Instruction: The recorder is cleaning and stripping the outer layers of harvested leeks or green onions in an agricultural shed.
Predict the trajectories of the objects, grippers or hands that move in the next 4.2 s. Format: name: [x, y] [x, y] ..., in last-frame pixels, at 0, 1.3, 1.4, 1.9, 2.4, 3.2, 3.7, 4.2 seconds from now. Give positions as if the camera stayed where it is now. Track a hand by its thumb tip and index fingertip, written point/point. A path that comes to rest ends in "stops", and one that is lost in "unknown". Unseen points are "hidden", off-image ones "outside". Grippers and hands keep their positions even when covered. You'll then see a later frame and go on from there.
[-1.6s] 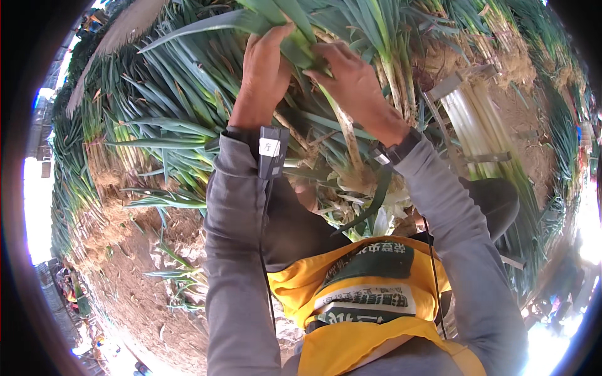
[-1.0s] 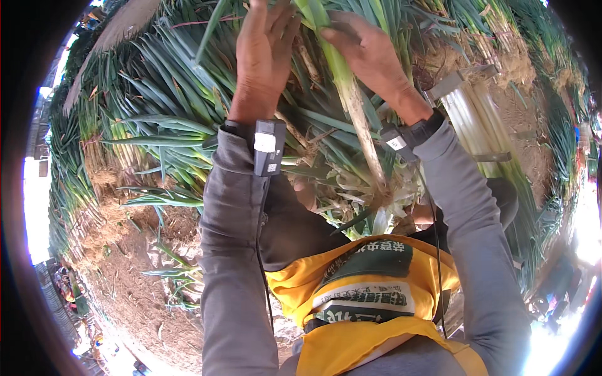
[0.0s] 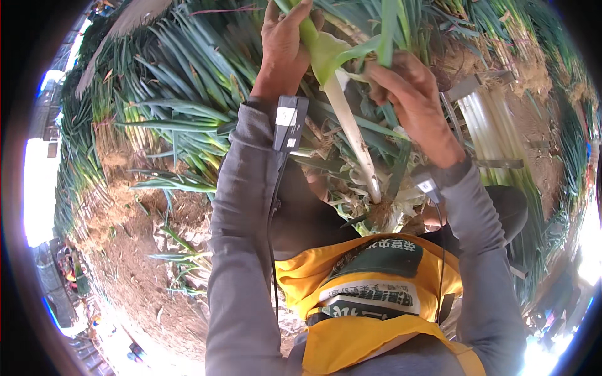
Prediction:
long leek with curved white stalk: [330, 85] [286, 55] [289, 49] [307, 46] [327, 60] [335, 72] [297, 61] [298, 58]
left hand: [311, 2]/outside [227, 6]/outside [242, 0]/outside outside outside outside outside outside
right hand: [380, 74]/[378, 71] [335, 135]/[337, 135] [343, 138]/[346, 131] [350, 87]/[348, 78] [314, 23]/[323, 16] [349, 44]/[354, 42] [387, 171]/[392, 163] [335, 98]/[335, 90]

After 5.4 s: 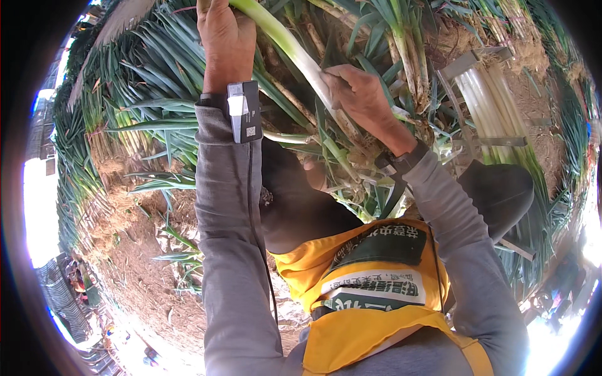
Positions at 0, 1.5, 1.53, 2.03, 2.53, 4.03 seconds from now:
long leek with curved white stalk: [290, 47] [271, 40] [269, 43] [272, 45] [260, 41] [251, 30]
left hand: outside outside [187, 1]/outside [181, 2]/[181, 2] [179, 11]/[172, 16] [179, 16]/[178, 17]
right hand: [325, 81]/[323, 77] [328, 90]/[333, 83] [327, 93]/[332, 87] [390, 149]/[394, 145] [356, 108]/[356, 101] [396, 133]/[395, 130]

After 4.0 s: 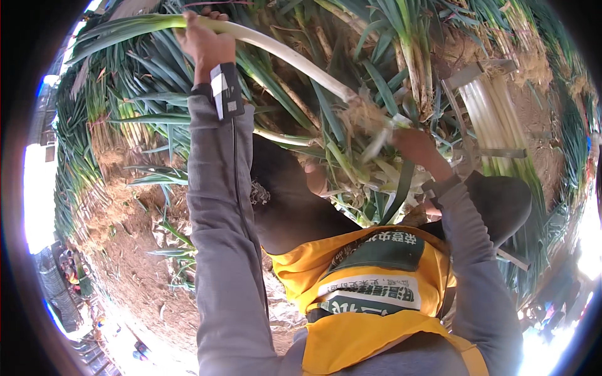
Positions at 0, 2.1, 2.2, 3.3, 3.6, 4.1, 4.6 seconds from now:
long leek with curved white stalk: [252, 37] [234, 32] [233, 31] [228, 46] [240, 45] [242, 47] [233, 55]
left hand: [182, 20]/[181, 21] [211, 16]/[196, 15] [212, 20]/[193, 15] [149, 41]/[169, 33] [146, 34]/[170, 25] [152, 24]/[176, 18] [138, 28]/[158, 2]
right hand: [391, 141]/[391, 138] [355, 100]/[359, 104] [353, 99]/[357, 103] [377, 88]/[375, 78] [344, 103]/[341, 96] [340, 114]/[338, 106] [373, 121]/[381, 111]

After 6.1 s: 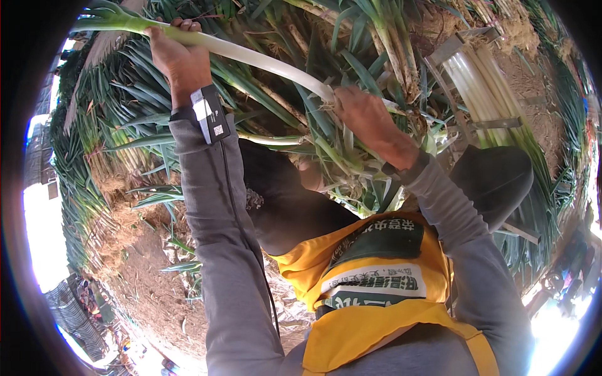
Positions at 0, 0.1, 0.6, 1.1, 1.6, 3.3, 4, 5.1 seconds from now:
long leek with curved white stalk: [230, 51] [231, 51] [230, 53] [230, 57] [226, 60] [257, 57] [220, 29] [402, 26]
left hand: [149, 31]/[167, 22] [146, 31]/[165, 19] [141, 30]/[166, 3] [132, 35]/[164, 2] [127, 37]/[165, 5] [224, 39]/[242, 40] [176, 40]/[186, 38] [369, 4]/[381, 11]
right hand: [340, 102]/[340, 97] [340, 102]/[342, 98] [338, 111]/[332, 97] [336, 122]/[328, 108] [338, 124]/[339, 121] [374, 153]/[376, 152] [411, 124]/[405, 106] [419, 33]/[414, 22]

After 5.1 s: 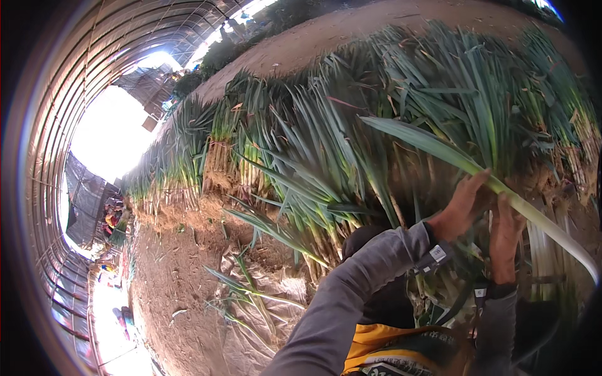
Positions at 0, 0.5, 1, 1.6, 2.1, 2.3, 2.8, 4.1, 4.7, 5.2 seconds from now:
long leek with curved white stalk: [499, 188] hidden hidden [569, 271] [559, 259] [576, 263] hidden hidden hidden hidden
leek with dirty brown-streaked stalk: hidden hidden hidden hidden hidden hidden hidden [459, 191] [456, 185] [457, 178]
left hand: [484, 167]/[489, 172] [494, 191]/[492, 193] [490, 221]/[487, 226] [482, 232]/[478, 234] [501, 243]/[495, 248] [505, 254]/[498, 257] [475, 246]/[471, 251] [428, 152]/[436, 155] [460, 167]/[460, 140] [451, 144]/[457, 138]

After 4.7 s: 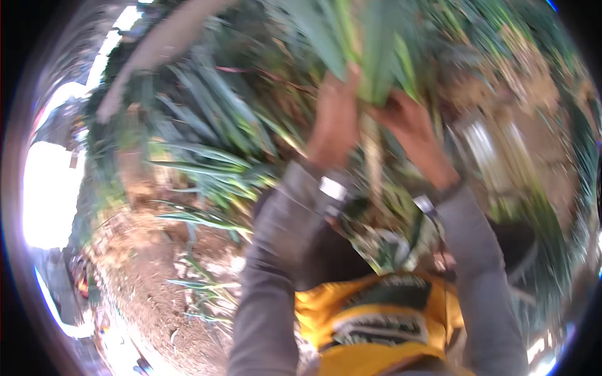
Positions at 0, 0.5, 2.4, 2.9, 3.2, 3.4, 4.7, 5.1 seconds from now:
leek with dirty brown-streaked stalk: [371, 118] [369, 110] [350, 118] [357, 122] [348, 121] [337, 119] [352, 129] [348, 129]
left hand: [371, 96]/[364, 66] [351, 71]/[361, 64] [310, 55]/[333, 53] [326, 58]/[337, 55] [319, 54]/[315, 44] [304, 50]/[296, 40] [331, 63]/[336, 51] [337, 62]/[322, 37]
right hand: [372, 110]/[373, 98] [372, 113]/[374, 98] [357, 133]/[360, 120] [357, 124]/[364, 109] [369, 131]/[369, 126] [376, 155]/[376, 152] [345, 102]/[349, 91] [352, 110]/[359, 108]

